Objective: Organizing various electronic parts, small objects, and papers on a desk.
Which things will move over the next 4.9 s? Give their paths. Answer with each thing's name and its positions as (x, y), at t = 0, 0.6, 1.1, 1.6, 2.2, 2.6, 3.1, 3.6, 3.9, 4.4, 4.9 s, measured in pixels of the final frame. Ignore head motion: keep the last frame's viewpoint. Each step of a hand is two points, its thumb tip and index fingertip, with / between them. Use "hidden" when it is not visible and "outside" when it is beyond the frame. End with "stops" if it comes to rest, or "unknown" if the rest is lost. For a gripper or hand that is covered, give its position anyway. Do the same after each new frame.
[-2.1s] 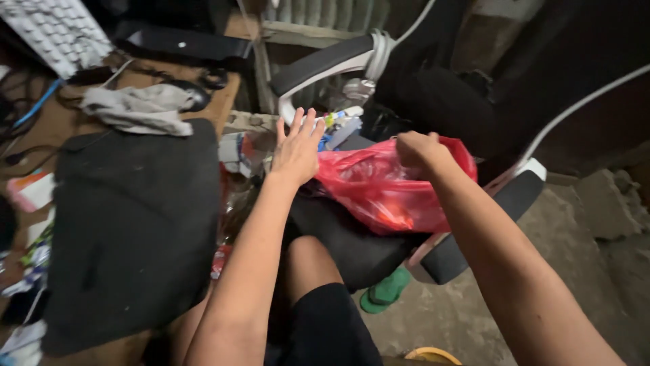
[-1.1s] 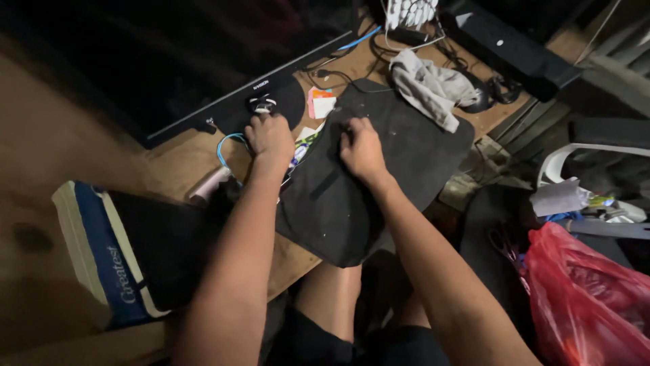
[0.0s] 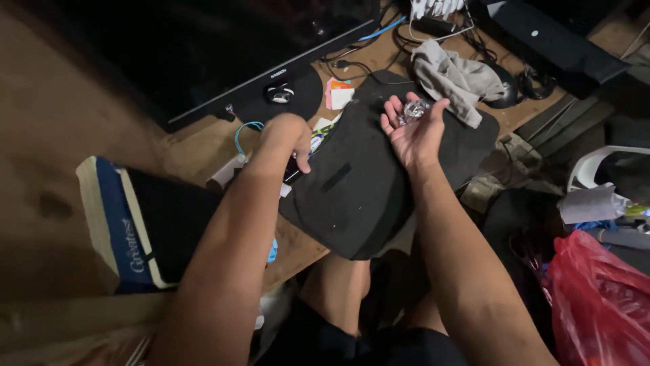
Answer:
crumpled silver foil: (413, 110) (410, 115) (406, 115) (402, 122) (415, 120) (409, 125) (412, 124) (403, 134) (421, 122) (413, 126) (411, 129)
white paper slip: (285, 189) (285, 189) (277, 193) (347, 120) (373, 117) (390, 115) (389, 114) (398, 112) (386, 114) (389, 110) (387, 108)
light blue cable: (244, 132) (262, 198) (246, 132) stops
left hand: (311, 163)/(299, 151) (266, 152)/(257, 139) (274, 190)/(268, 189) (338, 123)/(338, 130) (389, 123)/(383, 121) (389, 117)/(385, 120) (378, 107)/(386, 113) (382, 109)/(385, 113) (372, 102)/(374, 106) (364, 97)/(362, 88) (382, 102)/(385, 104)
right hand: (448, 98)/(409, 94) (446, 99)/(405, 91) (442, 97)/(402, 90) (440, 101)/(400, 97) (402, 109)/(396, 116) (407, 107)/(396, 113) (404, 110)/(399, 110) (415, 109)/(396, 107) (403, 111)/(394, 110) (405, 109)/(397, 105) (416, 105)/(403, 104)

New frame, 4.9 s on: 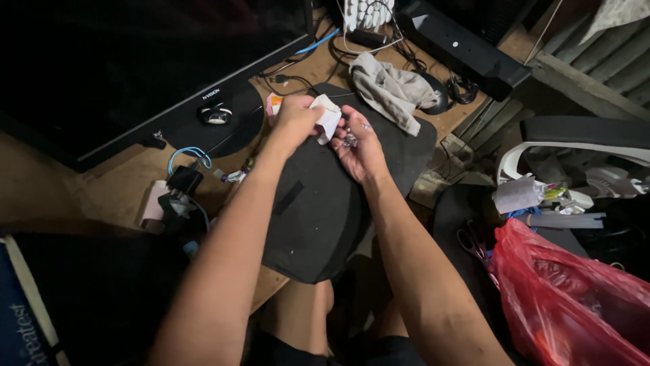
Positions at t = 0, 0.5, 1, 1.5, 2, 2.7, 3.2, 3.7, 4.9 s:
crumpled silver foil: (351, 137) (348, 138) (355, 136) (547, 173) (559, 178) (570, 183) (589, 185) hidden (634, 328)
white paper slip: (326, 117) (325, 119) (327, 119) (478, 157) (554, 206) (507, 178) (508, 186) hidden hidden
left hand: (324, 110)/(327, 111) (322, 111)/(328, 114) (331, 124)/(325, 107) (467, 152)/(473, 142) (541, 190)/(535, 181) (494, 172)/(490, 161) (483, 187)/(488, 175) (595, 260)/(617, 251) (407, 142)/(417, 116)
right hand: (356, 111)/(344, 110) (346, 114)/(334, 114) (339, 125)/(341, 117) (489, 159)/(493, 155) (573, 216)/(577, 208) (532, 183)/(534, 181) (546, 179)/(545, 185) (583, 266)/(594, 261) (429, 164)/(431, 155)

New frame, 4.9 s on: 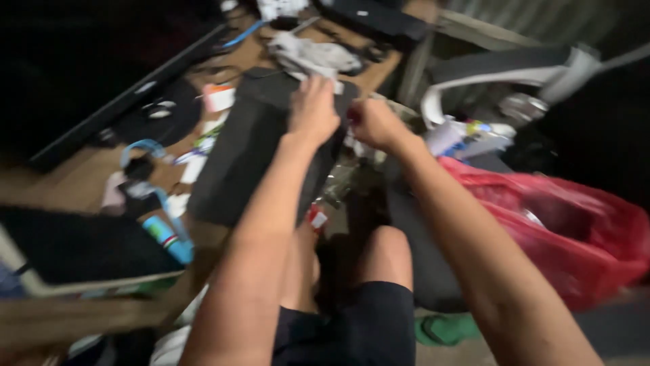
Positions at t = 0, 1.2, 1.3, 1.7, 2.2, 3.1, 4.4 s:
light blue cable: (139, 146) (139, 146) (139, 146) (139, 146) (139, 146) (178, 235) (138, 164)
black charger plug: (139, 169) (139, 169) (139, 169) hidden hidden hidden (245, 125)
left hand: (329, 110)/(330, 86) (190, 153)/(184, 145) (187, 150)/(183, 144) (171, 178)/(169, 174) (174, 183)/(176, 185) (171, 154)/(158, 145) (235, 140)/(237, 131)
right hand: (352, 126)/(353, 118) (234, 140)/(236, 134) (229, 146)/(230, 137) (203, 165)/(195, 138) (192, 163)/(195, 152) (229, 159)/(222, 156) (233, 126)/(237, 126)

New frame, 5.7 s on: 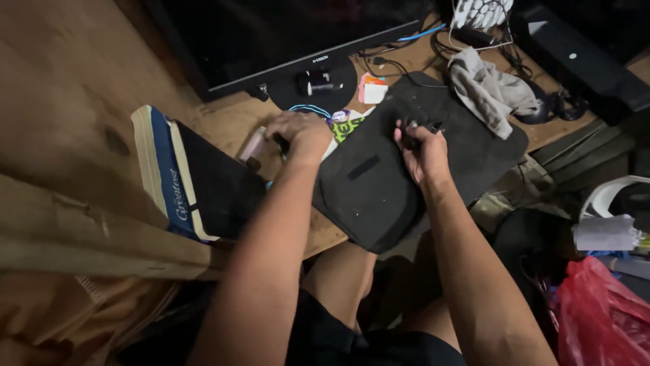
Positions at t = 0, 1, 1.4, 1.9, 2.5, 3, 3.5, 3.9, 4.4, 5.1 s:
orange and white packet: (373, 89) (373, 89) (373, 89) (373, 89) (373, 89) (373, 89) (393, 85) (399, 75) (367, 110) hidden
black charger plug: (414, 132) (411, 142) (409, 141) (414, 141) (415, 141) (420, 144) (421, 141) (422, 141) (423, 144) (415, 150)
small black binder clip: (259, 93) (256, 89) hidden hidden hidden (419, 136) (428, 127) (428, 131) (422, 141) (415, 148)
left hand: (317, 127)/(298, 120) (289, 106)/(276, 96) (283, 98)/(268, 79) (285, 108)/(263, 101) (299, 118)/(296, 114) (423, 118)/(425, 109) (387, 96)/(386, 79) (381, 81)/(383, 76) (360, 97)/(355, 94) (331, 124)/(331, 117)
right hand: (412, 126)/(415, 120) (418, 118)/(411, 126) (418, 116)/(409, 125) (423, 115)/(416, 128) (425, 115)/(416, 130) (441, 110)/(424, 122) (430, 115)/(423, 123) (433, 116)/(424, 120) (430, 118)/(423, 120) (423, 123)/(416, 125)

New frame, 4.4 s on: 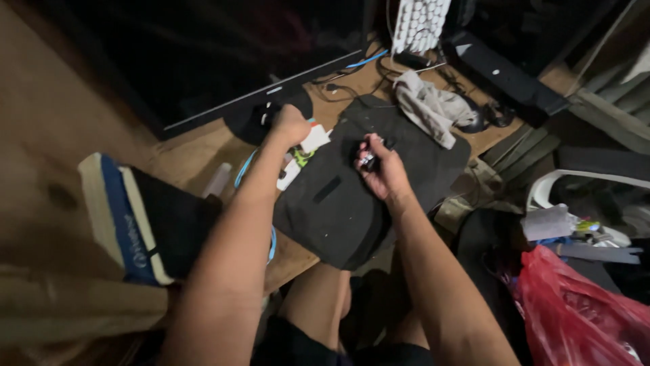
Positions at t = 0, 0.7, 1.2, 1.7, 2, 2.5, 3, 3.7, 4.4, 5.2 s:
orange and white packet: (314, 136) hidden hidden (322, 186) (322, 186) (322, 186) (322, 186) (322, 186) (322, 186) (306, 158)
black charger plug: (372, 161) (366, 167) (367, 167) (444, 176) (493, 181) outside (622, 334) hidden hidden hidden
left hand: (310, 124)/(305, 121) (285, 152)/(285, 145) (309, 148)/(298, 136) (414, 165)/(415, 158) (482, 186)/(491, 176) (619, 281)/(635, 272) (611, 336)/(618, 332) (454, 148)/(457, 144) (268, 164)/(264, 154) (262, 188)/(260, 182)
right hand: (374, 136)/(368, 138) (368, 141)/(362, 144) (372, 141)/(366, 145) (429, 138)/(413, 139) (504, 171)/(495, 163) (627, 278)/(626, 265) (625, 349)/(619, 335) (481, 197)/(484, 187) (297, 185)/(295, 181) (318, 152)/(318, 147)

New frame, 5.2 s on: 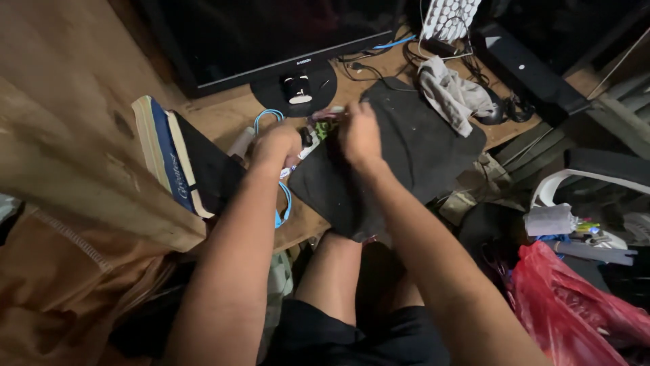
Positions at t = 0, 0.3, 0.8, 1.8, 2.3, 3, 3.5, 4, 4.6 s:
orange and white packet: (340, 114) (357, 124) (361, 118) (361, 118) (361, 118) hidden hidden hidden hidden
purple and white wrapped candy: (285, 173) hidden hidden hidden (442, 102) (643, 1) outside outside outside
purple and white wrapped candy: (328, 114) (328, 114) (351, 119) (392, 127) (428, 97) hidden hidden hidden hidden
left hand: (287, 148)/(285, 143) (284, 164)/(282, 154) (335, 115)/(332, 109) (365, 116)/(356, 119) (436, 107)/(438, 97) outside outside outside outside
right hand: (344, 119)/(344, 114) (363, 139)/(364, 130) (366, 109)/(355, 118) (397, 120)/(391, 118) (438, 103)/(437, 94) (627, 10)/(630, 5) (641, 32)/(638, 30) outside outside

